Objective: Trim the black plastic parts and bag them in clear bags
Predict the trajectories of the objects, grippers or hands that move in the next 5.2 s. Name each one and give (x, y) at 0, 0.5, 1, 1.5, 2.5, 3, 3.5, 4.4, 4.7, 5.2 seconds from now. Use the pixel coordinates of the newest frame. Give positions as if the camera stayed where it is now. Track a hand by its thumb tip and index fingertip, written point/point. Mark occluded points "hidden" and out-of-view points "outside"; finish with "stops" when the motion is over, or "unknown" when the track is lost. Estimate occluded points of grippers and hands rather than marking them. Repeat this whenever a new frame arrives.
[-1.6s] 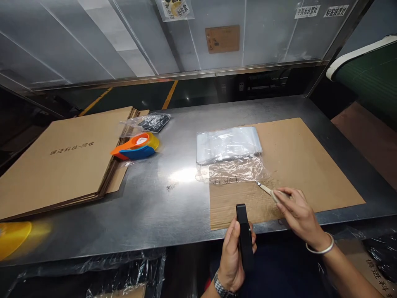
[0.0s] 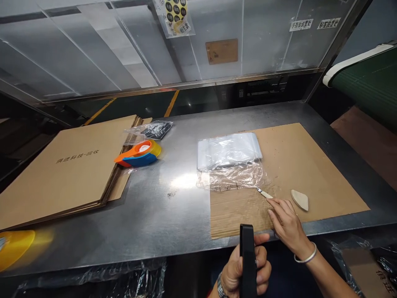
black plastic part: (247, 260) (248, 257) (247, 261) (249, 258) (244, 245) (249, 257) (250, 258) (249, 259) (249, 257) (252, 255)
beige wedge-shaped eraser block: (300, 199) (300, 199) (289, 209) (275, 220) (246, 246) (245, 231) (270, 210) (294, 190) (297, 192) (297, 192)
left hand: (242, 261)/(265, 236) (246, 255)/(260, 231) (244, 261)/(266, 235) (243, 255)/(256, 225) (248, 240)/(242, 220) (250, 241)/(247, 219) (251, 242)/(248, 220) (257, 248)/(245, 221) (250, 239)/(238, 219) (255, 241)/(241, 216)
right hand: (271, 210)/(265, 199) (273, 214)/(267, 205) (293, 197)/(291, 189) (279, 227)/(272, 208) (254, 252)/(242, 233) (254, 247)/(241, 229) (254, 246)/(240, 227) (291, 189)/(293, 182) (283, 196)/(283, 185) (261, 235)/(257, 211)

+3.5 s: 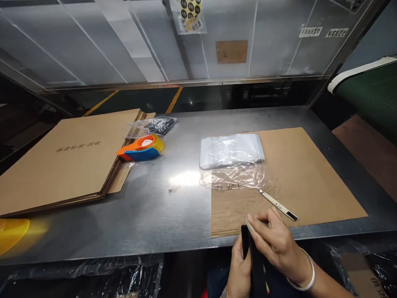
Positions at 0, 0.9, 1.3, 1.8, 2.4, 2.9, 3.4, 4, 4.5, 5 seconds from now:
black plastic part: (252, 260) (251, 261) (251, 259) (255, 256) (255, 260) (255, 262) (241, 248) (227, 235) (219, 233) (216, 234)
beige wedge-shaped eraser block: (274, 213) (296, 195) (299, 197) stops
cream utility knife: (279, 206) (279, 206) (279, 206) (279, 206) (279, 206) (279, 206) (276, 201) (267, 253) (249, 274) (247, 272)
left hand: (254, 243)/(250, 222) (260, 250)/(247, 223) (253, 241)/(240, 221) (258, 243)/(244, 218) (242, 234)/(250, 222) (242, 232)/(256, 222) (231, 225)/(249, 234) (214, 220)/(233, 221) (202, 224)/(207, 204) (198, 228)/(203, 206)
right hand: (258, 247)/(245, 228) (292, 193)/(294, 187) (286, 200)/(286, 189) (264, 237)/(261, 213) (265, 238)/(255, 221) (271, 233)/(270, 230) (277, 204)/(276, 205) (265, 251)/(262, 262) (250, 275)/(259, 295) (247, 274)/(257, 297)

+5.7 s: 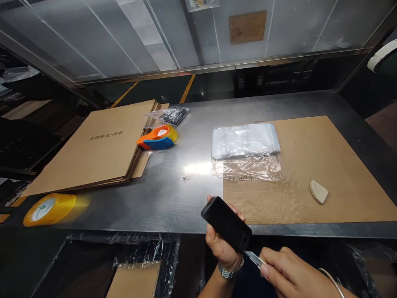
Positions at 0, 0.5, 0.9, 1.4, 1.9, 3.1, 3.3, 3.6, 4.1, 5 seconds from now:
black plastic part: (226, 224) (214, 230) (209, 240) (211, 243) (212, 228) (230, 224) (237, 225) (246, 228) (253, 230) (257, 236)
cream utility knife: (260, 263) (258, 258) (254, 260) (254, 259) (266, 242) (270, 258) (265, 258) (266, 239) (271, 256) (277, 243)
left hand: (207, 222)/(211, 197) (192, 243)/(192, 210) (187, 259)/(180, 224) (193, 261)/(179, 230) (190, 234)/(194, 207) (213, 216)/(230, 210) (221, 214)/(240, 214) (233, 213)/(250, 217) (242, 210)/(260, 222) (247, 214)/(259, 225)
right hand: (260, 266)/(271, 287) (270, 268)/(256, 248) (268, 269)/(253, 248) (273, 263)/(254, 247) (279, 252)/(260, 229) (253, 259)/(251, 257) (256, 256)/(253, 263) (264, 239)/(264, 248) (258, 261)/(257, 261) (264, 239)/(264, 248)

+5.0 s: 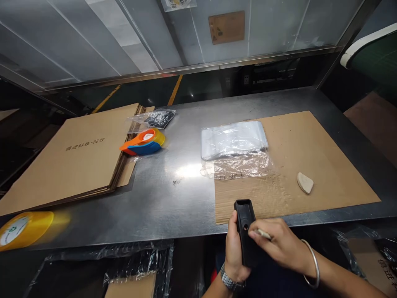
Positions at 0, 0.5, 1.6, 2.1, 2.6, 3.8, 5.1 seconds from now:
black plastic part: (247, 232) (227, 229) (226, 230) (229, 229) (230, 228) hidden (263, 250)
cream utility knife: (264, 235) (265, 251) (265, 247) (266, 246) (266, 245) (267, 253) (266, 217)
left hand: (237, 211)/(249, 221) (210, 218)/(223, 206) (209, 223)/(212, 202) (214, 216)/(221, 199) (215, 215)/(222, 198) unknown
right hand: (252, 233)/(254, 242) (269, 255)/(263, 251) (271, 253)/(264, 239) (270, 249)/(278, 262) (269, 248)/(278, 260) (262, 246)/(272, 270) (259, 226)/(256, 216)

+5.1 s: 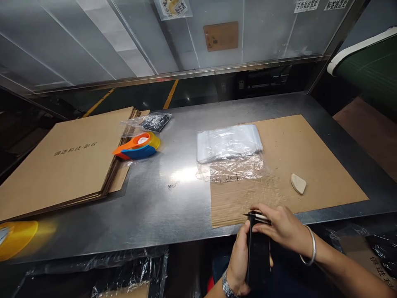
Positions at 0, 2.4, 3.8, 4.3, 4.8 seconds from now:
black plastic part: (259, 251) (247, 229) (238, 207) stops
cream utility knife: (261, 218) (269, 224) (283, 186) stops
left hand: (246, 221)/(269, 246) (233, 217)/(258, 224) (237, 185)/(236, 180) (238, 174)/(234, 171) (228, 168)/(230, 168)
right hand: (254, 227)/(251, 217) (258, 254)/(254, 230) (234, 160)/(236, 158) (233, 159)/(235, 157) unknown

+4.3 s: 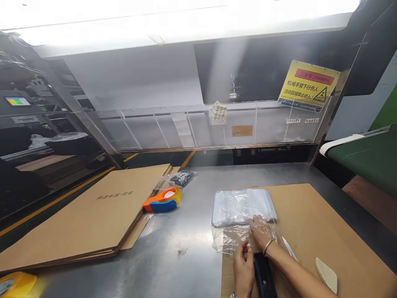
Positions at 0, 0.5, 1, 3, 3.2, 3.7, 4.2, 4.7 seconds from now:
black plastic part: (265, 276) (265, 276) (265, 276) (265, 276) (265, 276) (265, 276) (268, 286) outside
clear plastic bag: (243, 237) (242, 238) (243, 240) hidden (239, 259) (238, 264) (238, 260) (246, 273)
left hand: (253, 246)/(249, 241) (243, 237)/(244, 237) (244, 245)/(245, 244) unknown

